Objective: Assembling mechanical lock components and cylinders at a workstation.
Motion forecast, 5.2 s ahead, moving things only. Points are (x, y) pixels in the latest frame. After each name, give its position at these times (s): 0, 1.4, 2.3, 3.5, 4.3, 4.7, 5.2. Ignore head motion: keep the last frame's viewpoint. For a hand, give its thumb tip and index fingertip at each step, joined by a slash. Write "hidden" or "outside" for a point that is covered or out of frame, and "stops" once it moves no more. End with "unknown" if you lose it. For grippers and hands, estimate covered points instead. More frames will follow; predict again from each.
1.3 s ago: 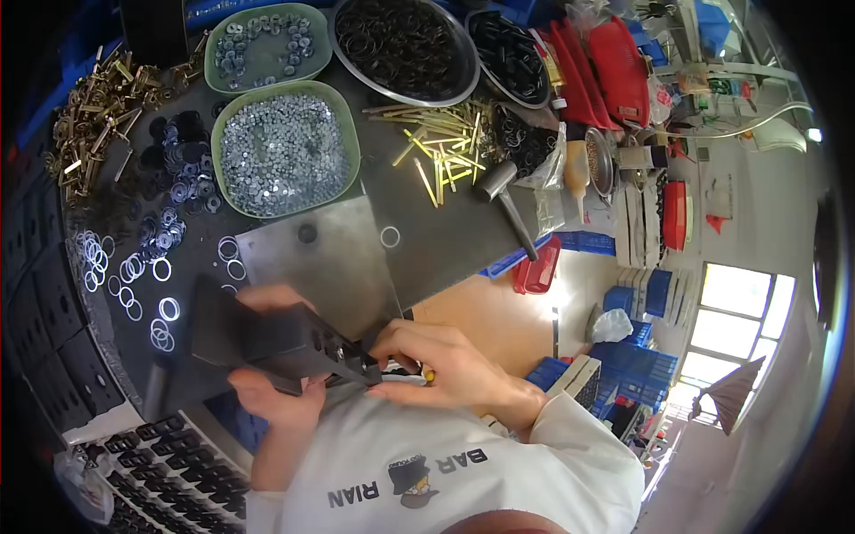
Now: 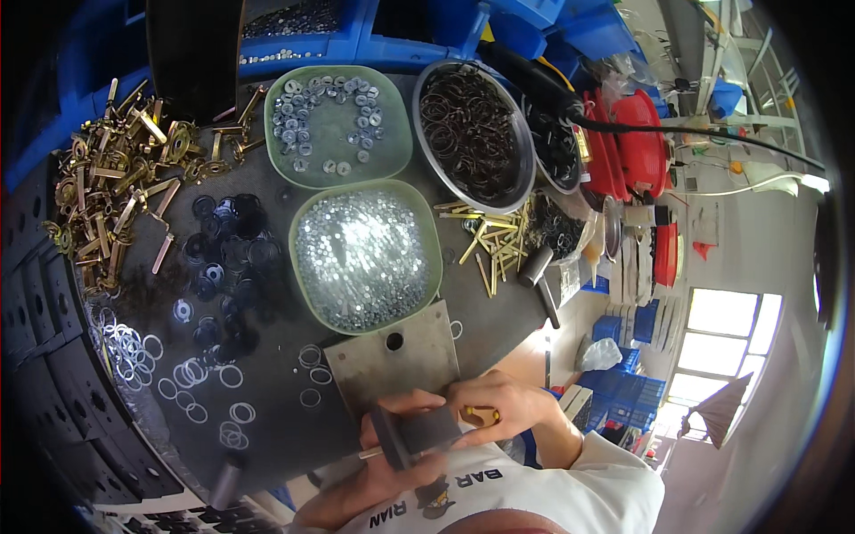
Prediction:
black lock handle assembly with spindle: (414, 434) hidden hidden outside stops
yellow-handled pliers: (478, 415) (526, 345) (524, 319) (489, 367) (473, 382) (465, 389) hidden
dark gray lever handle: hidden hidden hidden hidden (365, 429) (413, 369) (421, 375)
left hand: (445, 443)/(426, 400) (215, 524)/(187, 506) (103, 502)/(113, 501) (129, 514)/(127, 521) (373, 475)/(345, 464) (413, 400)/(411, 370) (241, 284)/(219, 267)
right hand: (460, 444)/(457, 421) (512, 326)/(503, 343) (565, 281)/(528, 289) (508, 349)/(467, 365) (552, 129)/(557, 120) (441, 407)/(435, 388) (419, 414)/(407, 400)

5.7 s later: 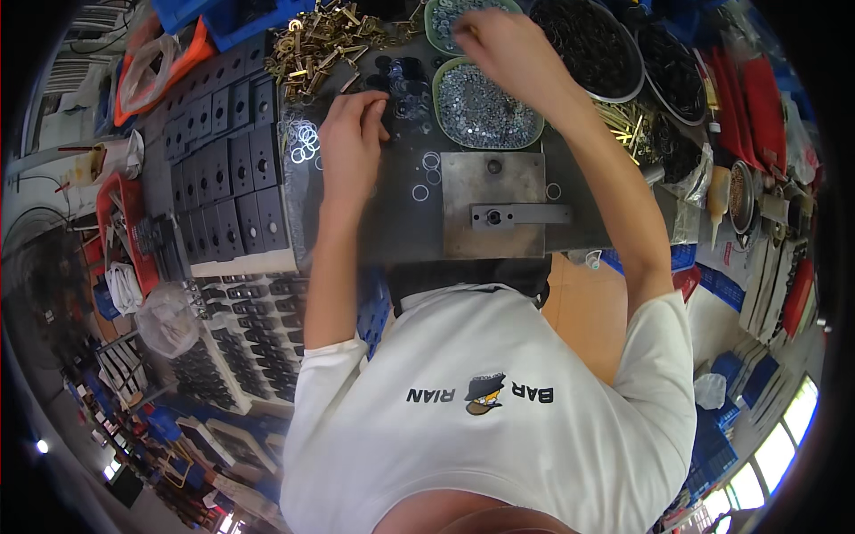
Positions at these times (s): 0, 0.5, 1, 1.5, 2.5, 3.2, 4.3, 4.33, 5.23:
yellow-handled pliers: hidden hidden (566, 199) (549, 217) (526, 198) hidden (535, 228) (534, 231) hidden
dark gray lever handle: (521, 215) (522, 211) (520, 209) (519, 212) (517, 218) (517, 218) (517, 218) (517, 218) (483, 226)
small silver disc: hidden hidden hidden hidden hidden hidden (489, 214) (489, 214) (491, 188)
left hand: (385, 107)/(382, 100) (491, 225)/(489, 191) (496, 225)/(496, 179) (493, 223)/(497, 173) (450, 190)/(478, 156) (467, 106)/(461, 93) (476, 230)/(477, 210) (478, 234)/(479, 210) (476, 216)/(483, 177)
right hand: (458, 40)/(463, 27) (447, 20)/(453, 23) (539, 199)/(547, 190) (523, 215)/(527, 198) (501, 201)/(503, 180) (490, 101)/(491, 86) (505, 220)/(501, 208) (506, 223)/(501, 209) (592, 58)/(594, 51)

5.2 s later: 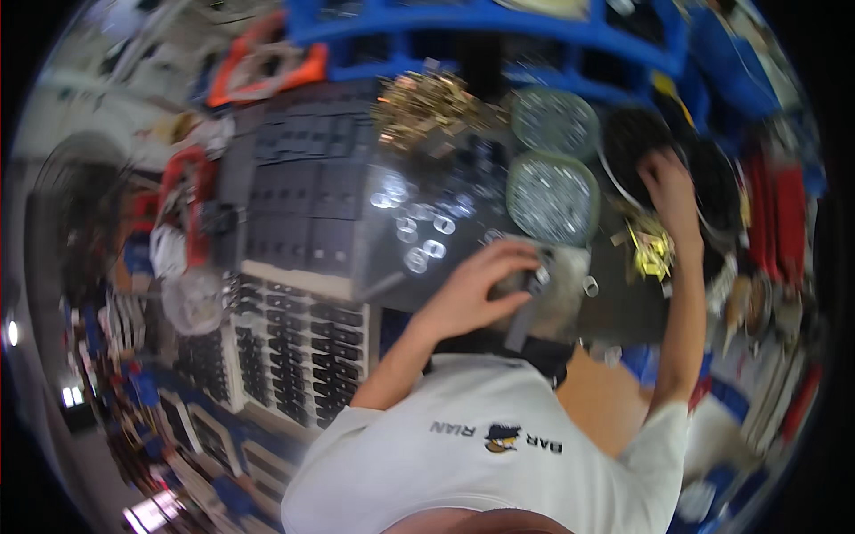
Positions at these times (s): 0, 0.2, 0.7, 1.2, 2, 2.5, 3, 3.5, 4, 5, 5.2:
yellow-handled pliers: hidden hidden (631, 303) (636, 314) (588, 366) (560, 378) (646, 389) (582, 259) (588, 270) (657, 259) (665, 276)
dark gray lever handle: (526, 307) (525, 335) stops
black rectangular lock plate: hidden hidden hidden (283, 266) (552, 320) (563, 342) (553, 333) (548, 273) (546, 272) (543, 282) (543, 282)
black retaining ring: hidden hidden hidden hidden (581, 332) (558, 351) hidden hidden hidden hidden hidden
left hand: (523, 298)/(536, 266) (479, 293)/(486, 269) (294, 272)/(287, 263) (302, 263)/(276, 252) (541, 348)/(543, 260) (542, 350)/(572, 296) (540, 356)/(561, 294) (545, 297)/(533, 222) (545, 299)/(541, 231) (595, 235)/(605, 231) (612, 234)/(620, 226)
right hand: (645, 170)/(648, 164) (651, 177)/(654, 172) (618, 298)/(620, 292) (668, 299)/(643, 278) (623, 455)/(587, 435) (533, 470)/(557, 449) (625, 394)/(606, 387) (557, 250)/(560, 254) (564, 251)/(573, 246) (650, 250)/(655, 250) (654, 258)/(658, 251)

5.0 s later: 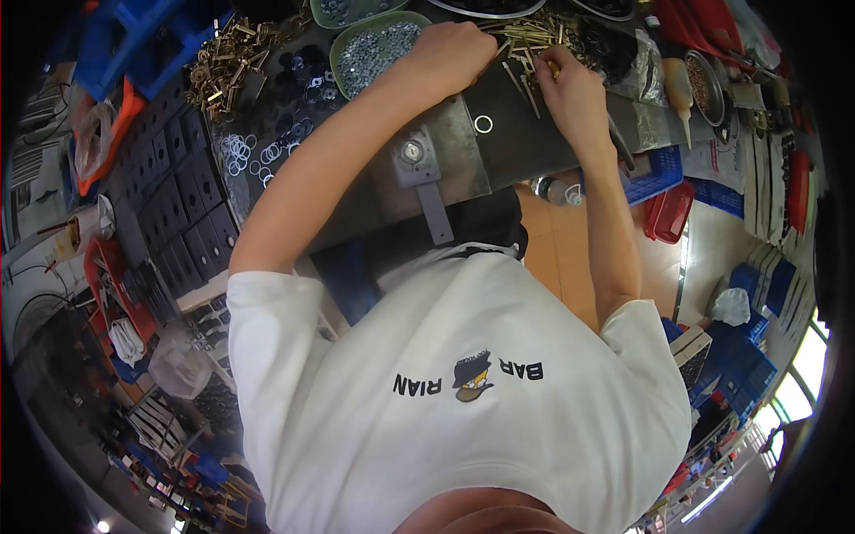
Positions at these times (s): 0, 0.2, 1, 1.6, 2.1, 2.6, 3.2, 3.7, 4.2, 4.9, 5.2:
yellow-handled pliers: (553, 68) (567, 77) (472, 160) (515, 129) (461, 143) (456, 135) (455, 162) (454, 155) (454, 155) (460, 151) (459, 147)
brass spindle with round base: hidden hidden hidden hidden hidden (372, 190) (410, 139) (416, 150) (412, 150) (418, 147) (409, 146)
thin brass strip: (501, 49) (500, 53) (405, 133) hidden hidden hidden hidden hidden hidden hidden hidden
left hand: (467, 74)/(476, 65) (476, 59)/(482, 48) (411, 163)/(416, 142) (253, 59)/(235, 56) (256, 86)/(267, 67) (379, 200)/(373, 176) (400, 161)/(387, 136) (411, 167)/(399, 136) (424, 165)/(383, 97) (430, 165)/(387, 98) (421, 175)/(365, 106)
right hand: (539, 61)/(546, 60) (540, 63)/(543, 55) (426, 160)/(416, 125) (467, 123)/(464, 114) (428, 137)/(424, 129) (422, 141)/(421, 131) (424, 154)/(417, 142) (428, 159)/(418, 136) (428, 153)/(422, 139) (433, 148)/(422, 137) (432, 146)/(417, 133)

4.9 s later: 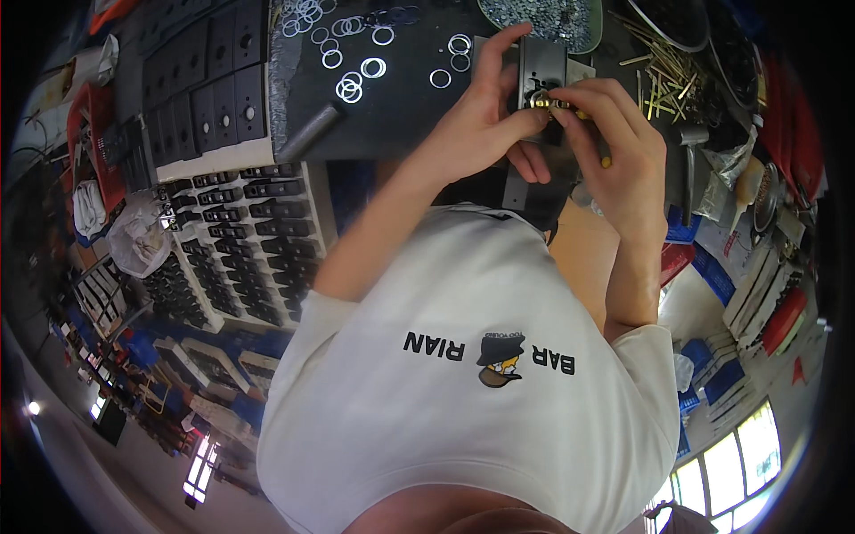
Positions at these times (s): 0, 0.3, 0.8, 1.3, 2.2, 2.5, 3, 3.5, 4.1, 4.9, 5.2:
yellow-handled pliers: (592, 132) (600, 129) (659, 163) (664, 162) (654, 160) (670, 171) (586, 128) (583, 126) (616, 90) (692, 157) (701, 168)
brass spindle with round base: (548, 101) (545, 97) (595, 114) (627, 128) (614, 125) (616, 122) (544, 101) (541, 100) (534, 100) (541, 100) (539, 104)
left hand: (542, 124)/(523, 32) (531, 129)/(500, 26) (375, 74)/(370, 62) (514, 117)/(520, 107) (520, 109)/(535, 92) (511, 108)/(530, 78) (530, 132)/(501, 31) (536, 109)/(504, 27) (536, 116)/(509, 34) (542, 119)/(505, 28) (329, 120)/(313, 88)
right hand: (562, 111)/(561, 94) (567, 110)/(565, 90) (620, 121)/(625, 103) (640, 136)/(644, 126) (627, 133)/(631, 121) (629, 131)/(641, 112) (553, 112)/(558, 96) (553, 112)/(557, 94) (706, 44)/(638, 71) (782, 146)/(730, 163) (690, 152)/(694, 131)

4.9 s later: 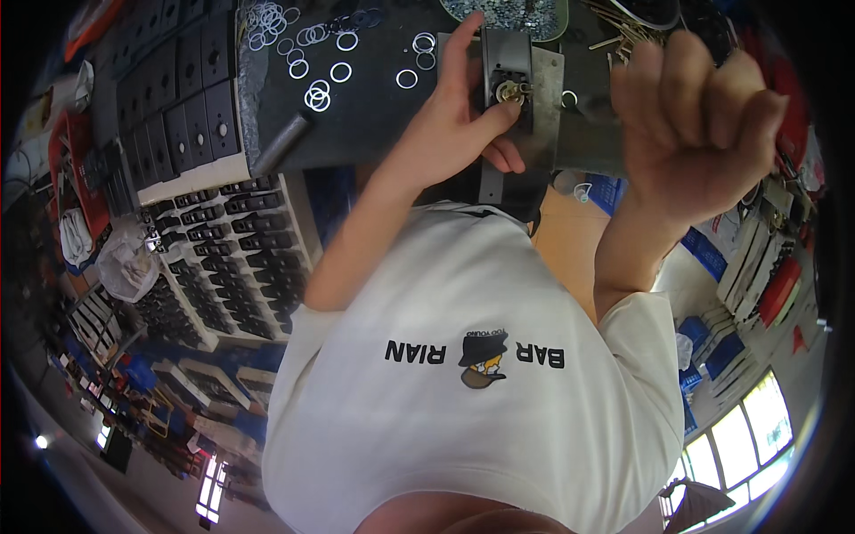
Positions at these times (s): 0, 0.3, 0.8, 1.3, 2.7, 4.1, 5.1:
yellow-handled pliers: (672, 137) (683, 147) (730, 168) (790, 252) (632, 138) (705, 120) (658, 137)
dark gray lever handle: (492, 179) (492, 179) (492, 179) (492, 179) (492, 179) (478, 199) (494, 174)
black rectangular lock plate: (508, 80) (509, 91) (509, 91) (509, 91) (509, 91) (502, 103) (497, 93)
cylindrical steel punch: (282, 144) (284, 132) (534, 77) (542, 86) (303, 132) (307, 131) (322, 98)
steel hammer: hidden (674, 137) (700, 143) (735, 244) (648, 135) (643, 146) (652, 155)
left hand: (514, 111)/(471, 24) (303, 131)/(285, 99) (498, 79)/(493, 3) (533, 104)/(540, 61) (307, 130)/(298, 102) (521, 127)/(469, 51) (336, 130)/(317, 93)
right hand: (763, 116)/(709, 139) (670, 133)/(673, 111) (699, 136)/(705, 98) (762, 195)/(766, 135) (621, 128)/(627, 101) (685, 104)/(687, 102) (632, 125)/(641, 93)

